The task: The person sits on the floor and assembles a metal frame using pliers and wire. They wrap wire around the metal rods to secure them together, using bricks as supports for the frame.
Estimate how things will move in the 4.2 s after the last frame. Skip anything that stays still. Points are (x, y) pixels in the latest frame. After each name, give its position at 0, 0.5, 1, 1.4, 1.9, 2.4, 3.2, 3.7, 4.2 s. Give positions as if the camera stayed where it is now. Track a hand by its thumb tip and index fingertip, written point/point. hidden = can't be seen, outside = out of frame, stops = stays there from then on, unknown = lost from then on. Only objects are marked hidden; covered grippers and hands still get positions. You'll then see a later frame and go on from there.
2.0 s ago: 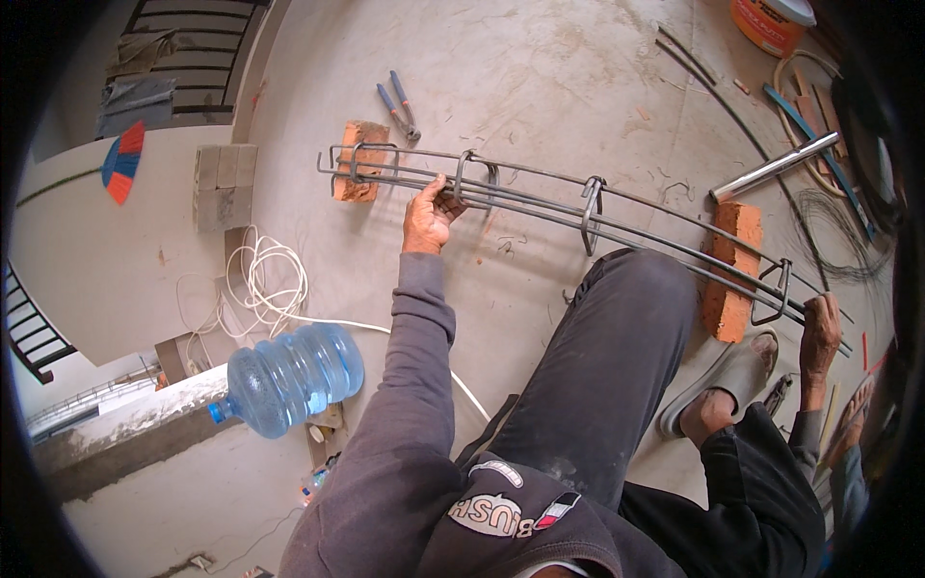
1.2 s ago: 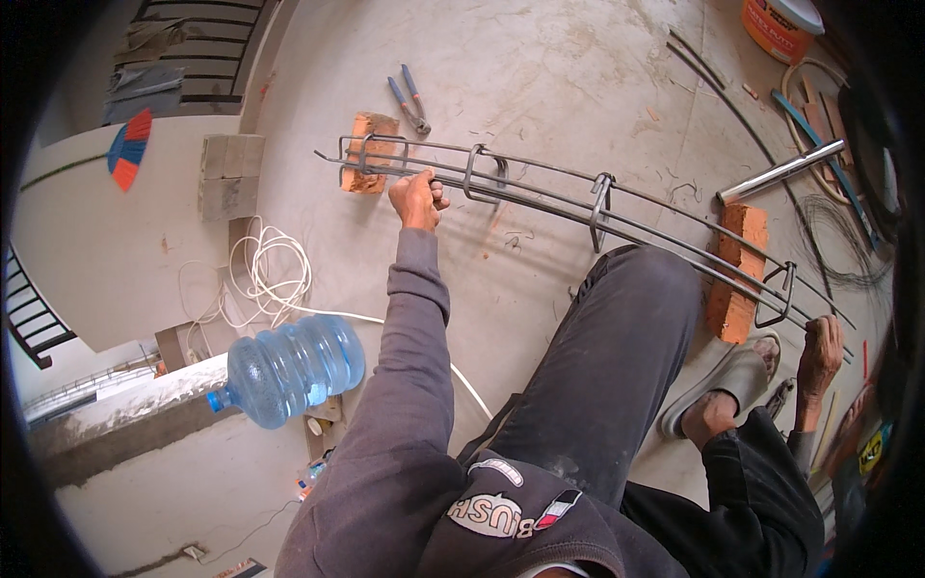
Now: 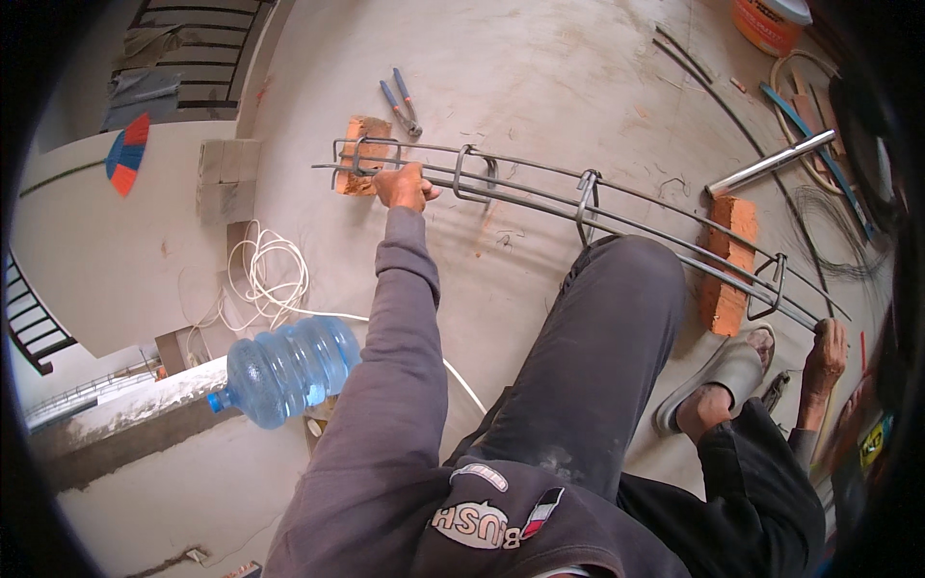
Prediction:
left hand: (417, 168)/(417, 173) (419, 177)/(418, 179) (420, 176)/(422, 178) (420, 177)/(421, 180) (409, 175)/(411, 178) (422, 184)/(423, 188) (415, 187)/(416, 190) (395, 187)/(391, 188) (413, 151)/(417, 156)
right hand: (822, 333)/(824, 331) (824, 337)/(825, 335) (831, 343)/(832, 341) (829, 345)/(831, 343) (829, 342)/(831, 342) (825, 342)/(827, 342) (817, 340)/(819, 336) (814, 299)/(814, 281) (807, 282)/(810, 284)

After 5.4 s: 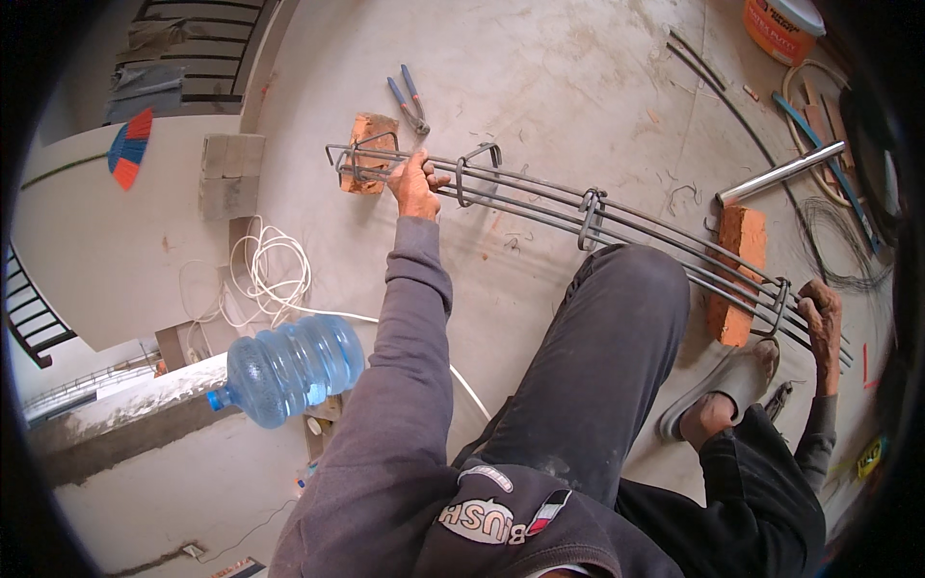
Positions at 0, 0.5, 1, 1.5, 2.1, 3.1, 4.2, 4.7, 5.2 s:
left hand: (422, 150)/(420, 158) (415, 152)/(420, 153) (416, 146)/(425, 145) (414, 145)/(422, 147) (416, 145)/(421, 146) (418, 139)/(427, 141) (396, 148)/(408, 149) (420, 169)/(420, 163) (429, 145)/(434, 147)
right hand: (807, 302)/(811, 306) (806, 304)/(812, 309) (809, 296)/(812, 295) (805, 290)/(809, 294) (801, 292)/(807, 295) (808, 293)/(811, 299) (796, 290)/(799, 285) (774, 305)/(794, 289) (782, 325)/(791, 331)

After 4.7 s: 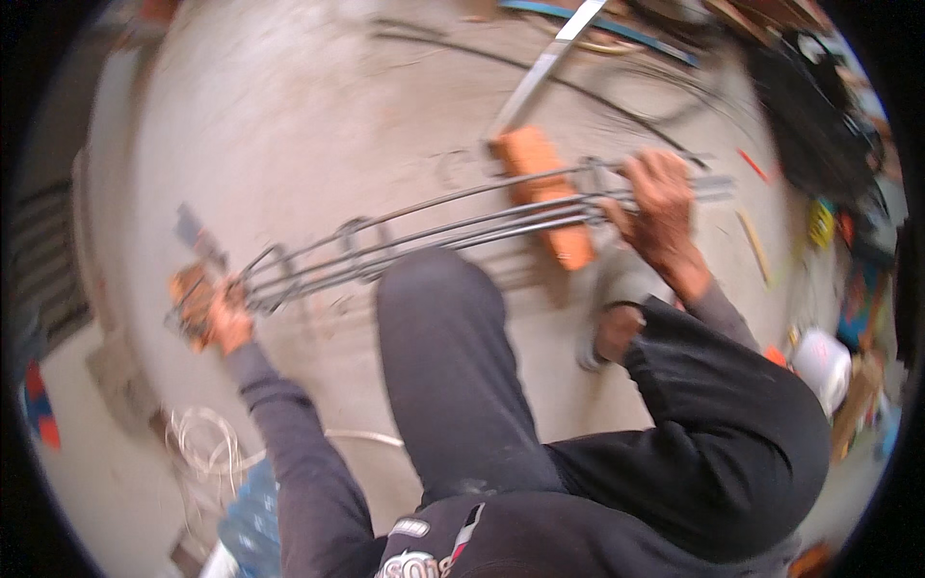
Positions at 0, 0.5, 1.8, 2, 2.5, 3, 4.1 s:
steel rebar frame with stirrups: (383, 243) (405, 226) (391, 242) (382, 251) stops
red-handled pliers: (683, 280) (683, 280) (683, 280) (682, 282) (681, 280) (763, 293) (429, 458)
left hand: (239, 286)/(236, 280) (231, 262)/(235, 261) (193, 320)/(194, 315) (263, 356)/(247, 354) (350, 356)/(324, 350) (357, 350)/(327, 345) (367, 344)/(326, 342)
right hand: (611, 198)/(623, 169) (635, 206)/(649, 205) (661, 311)/(678, 292) (664, 320)/(681, 307) (667, 322)/(687, 294) (735, 309)/(744, 292) (739, 399)/(680, 332)

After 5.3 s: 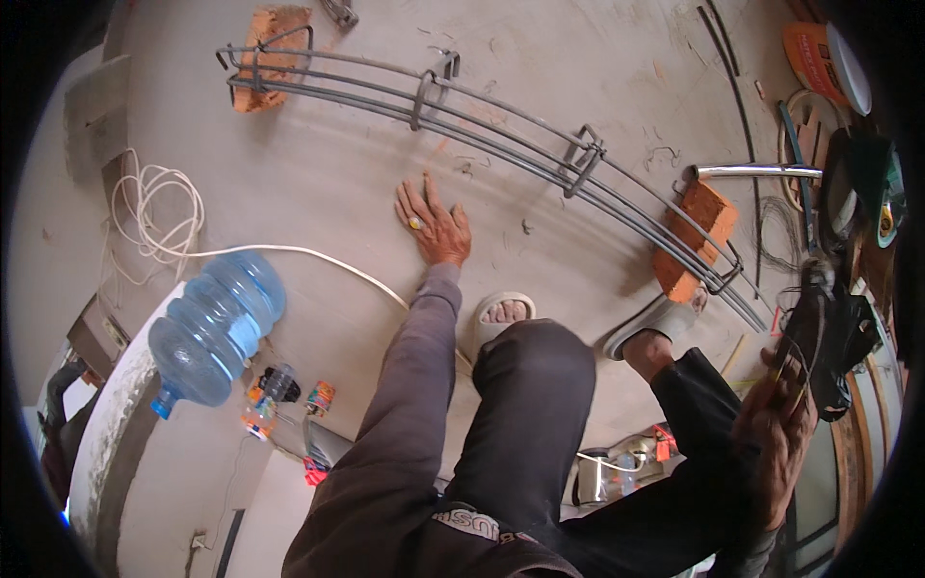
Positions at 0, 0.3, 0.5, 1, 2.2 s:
red-handled pliers: (799, 347) (717, 414) (700, 424) (652, 525) hidden
left hand: (457, 206)/(426, 177) (456, 198)/(430, 170) (457, 200)/(428, 170) outside/(651, 524) unknown
right hand: (767, 398)/(772, 360) (695, 482)/(679, 426) (680, 496)/(661, 437) (635, 563)/(624, 531) unknown

